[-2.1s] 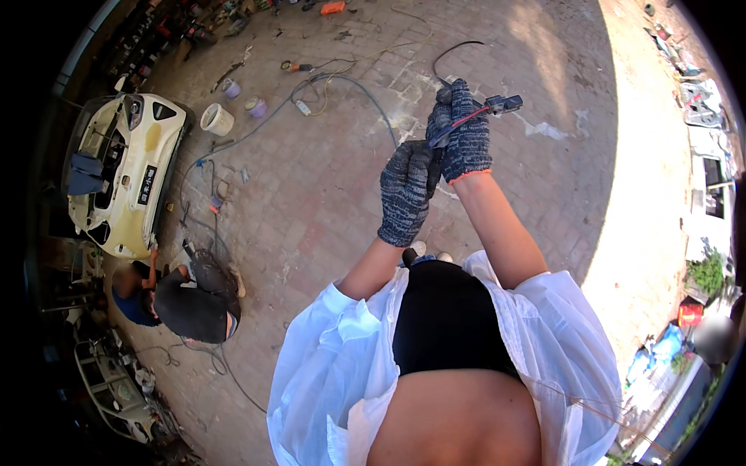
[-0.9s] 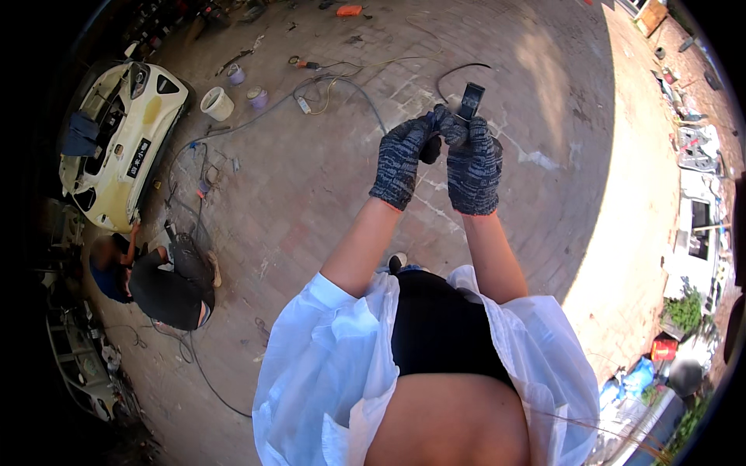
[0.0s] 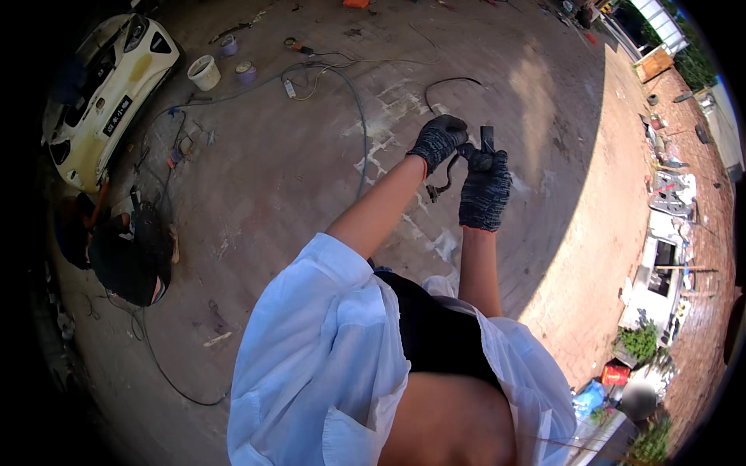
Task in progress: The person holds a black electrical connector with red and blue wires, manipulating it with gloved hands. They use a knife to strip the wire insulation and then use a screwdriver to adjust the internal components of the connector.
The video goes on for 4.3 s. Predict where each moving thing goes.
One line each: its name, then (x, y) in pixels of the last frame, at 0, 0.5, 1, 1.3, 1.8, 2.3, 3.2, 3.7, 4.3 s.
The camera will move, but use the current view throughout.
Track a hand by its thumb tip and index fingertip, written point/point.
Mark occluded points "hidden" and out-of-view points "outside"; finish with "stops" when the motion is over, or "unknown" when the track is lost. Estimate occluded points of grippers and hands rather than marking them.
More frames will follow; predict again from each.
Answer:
black electrical connector with wires: (476, 149) (441, 158) (431, 171) (425, 178) (436, 141) (415, 170) (400, 231) (412, 239) (410, 233)
thin knife blade: hidden (463, 151) (463, 139) (463, 132) (464, 139) (429, 132) hidden hidden hidden
left hand: (465, 133)/(464, 127) (446, 116)/(458, 125) (456, 136)/(456, 134) (440, 118)/(442, 121) (438, 116)/(442, 91) (408, 177)/(406, 172) (398, 246)/(395, 226) (410, 251)/(408, 228) (407, 244)/(406, 225)
right hand: (492, 151)/(478, 144) (463, 167)/(456, 149) (475, 153)/(456, 152) (472, 151)/(488, 135) (456, 147)/(445, 140) (432, 146)/(435, 138) (407, 256)/(416, 231) (409, 269)/(421, 242) (413, 264)/(428, 234)

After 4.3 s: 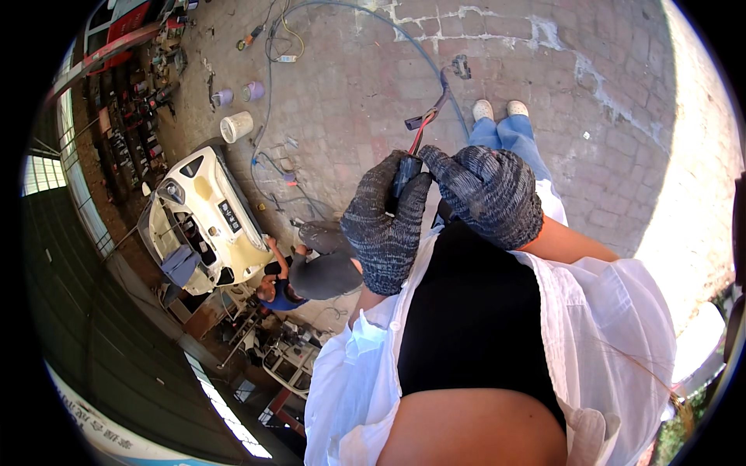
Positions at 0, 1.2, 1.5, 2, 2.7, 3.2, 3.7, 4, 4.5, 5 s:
black electrical connector with wires: (410, 163) (402, 159) (394, 154) (399, 164) (403, 174) (400, 177) (393, 193) (423, 202) (439, 218) (428, 203)
thin knife blade: hidden (393, 146) (380, 143) (387, 152) (389, 166) (395, 171) (377, 159) (349, 75) (339, 131) (374, 74)
left hand: (416, 180)/(398, 158) (408, 172)/(386, 152) (403, 170)/(380, 150) (403, 179)/(385, 161) (409, 192)/(397, 174) (407, 193)/(393, 175) (406, 207)/(387, 179) (430, 220)/(412, 186) (449, 239)/(433, 200) (431, 225)/(431, 195)
right hand: (445, 189)/(425, 152) (434, 176)/(411, 142) (424, 173)/(402, 142) (428, 182)/(408, 151) (435, 192)/(416, 165) (439, 193)/(414, 164) (412, 173)/(401, 152) (389, 107)/(385, 85) (369, 146)/(364, 131) (398, 104)/(396, 91)

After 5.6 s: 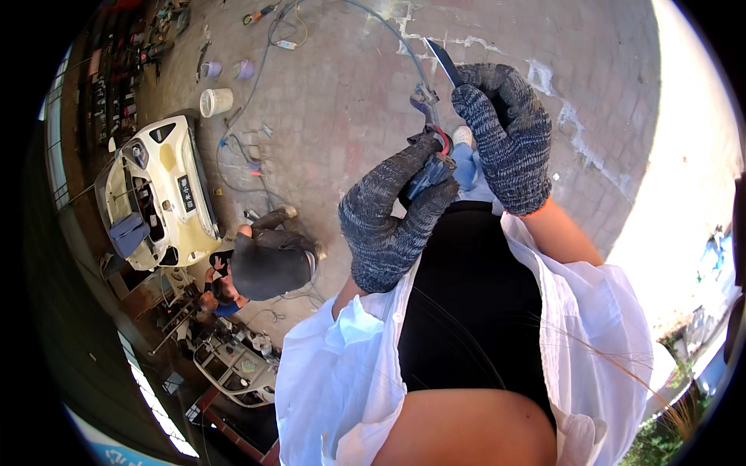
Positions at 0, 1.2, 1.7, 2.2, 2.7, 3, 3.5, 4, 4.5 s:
black electrical connector with wires: (434, 168) (412, 166) (415, 171) (422, 161) (422, 172) (423, 179) (424, 179) (428, 182) (428, 169)
thin knife blade: (444, 63) (417, 157) (413, 162) (427, 137) (415, 161) (413, 171) (417, 173) (424, 177) (429, 159)
left hand: (455, 193)/(432, 149) (423, 186)/(400, 147) (425, 193)/(405, 151) (427, 186)/(410, 143) (423, 192)/(413, 153) (421, 197)/(413, 159) (425, 195)/(412, 159) (428, 199)/(414, 167) (422, 187)/(409, 156)
right hand: (459, 93)/(459, 83) (432, 174)/(438, 173) (435, 171)/(436, 193) (449, 158)/(442, 182) (445, 173)/(443, 202) (447, 173)/(445, 201) (449, 159)/(442, 187) (457, 161)/(442, 188) (453, 145)/(439, 169)

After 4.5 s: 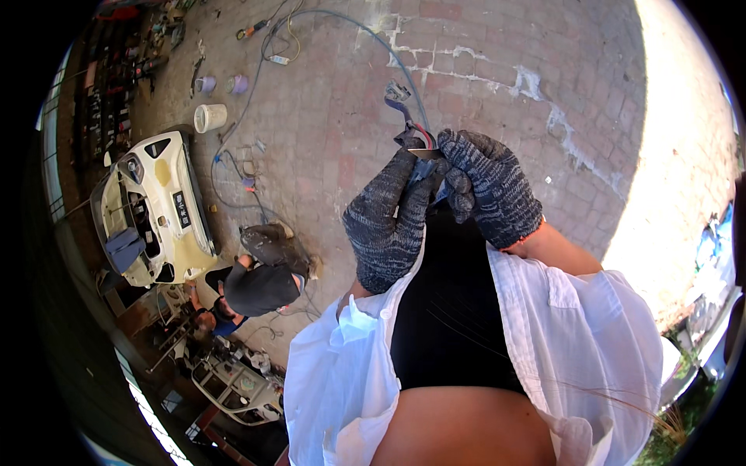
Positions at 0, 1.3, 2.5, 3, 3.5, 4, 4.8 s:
black electrical connector with wires: (424, 165) (419, 144) (412, 157) (409, 158) (413, 160) (414, 159) (434, 173)
thin knife blade: (425, 154) (414, 144) (403, 145) (404, 144) (407, 147) (407, 146) (424, 116)
left hand: (420, 184)/(405, 154) (415, 168)/(404, 128) (403, 180)/(394, 148) (402, 179)/(389, 148) (403, 180)/(391, 148) (407, 179)/(395, 150) (419, 188)/(409, 156)
right hand: (448, 139)/(435, 163) (451, 145)/(446, 186) (456, 138)/(426, 177) (447, 142)/(431, 177) (448, 141)/(432, 177) (450, 142)/(431, 178) (452, 137)/(436, 153)

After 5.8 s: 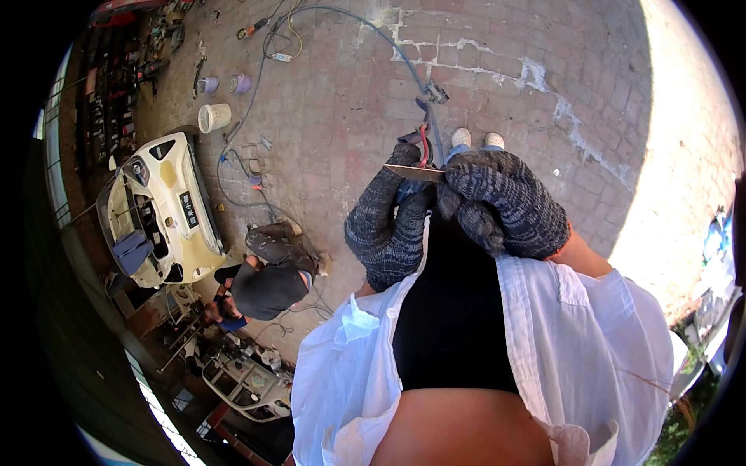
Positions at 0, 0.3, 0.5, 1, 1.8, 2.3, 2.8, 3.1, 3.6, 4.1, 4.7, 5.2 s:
black electrical connector with wires: (421, 165) (426, 163) (423, 168) (474, 141) outside outside hidden hidden hidden hidden hidden hidden
thin knife blade: (415, 174) (414, 168) (416, 158) (474, 129) outside outside hidden hidden hidden hidden hidden hidden
left hand: (423, 192)/(400, 158) (427, 197)/(407, 157) (423, 193)/(410, 157) (471, 169)/(462, 135) outside outside unknown
right hand: (461, 169)/(450, 209) (460, 166)/(445, 203) (461, 162)/(447, 194) (500, 133)/(490, 165) outside outside unknown

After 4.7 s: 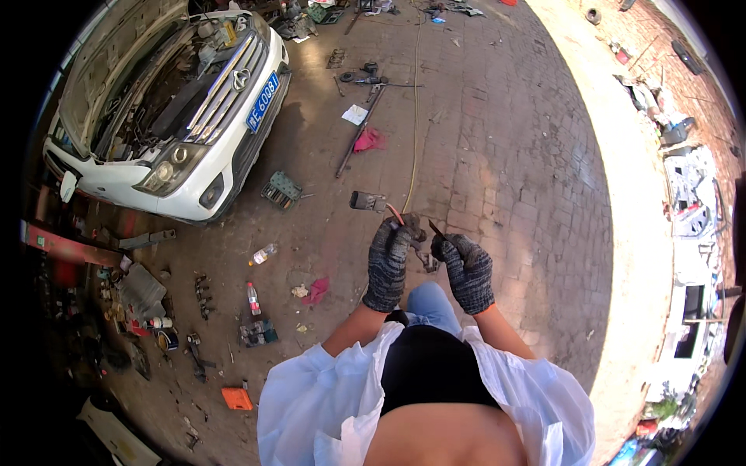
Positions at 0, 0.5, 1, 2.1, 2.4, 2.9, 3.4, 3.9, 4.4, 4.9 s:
black electrical connector with wires: (394, 212) (412, 50) outside outside outside outside outside outside outside outside
thin knife blade: (437, 230) hidden hidden hidden outside outside hidden hidden hidden hidden
left hand: (411, 233)/(415, 221) (432, 60)/(432, 58) (412, 0)/(414, 2) outside outside outside outside outside outside outside
right hand: (444, 248)/(438, 245) (446, 66)/(433, 75) (414, 3)/(414, 5) outside outside outside outside outside outside outside

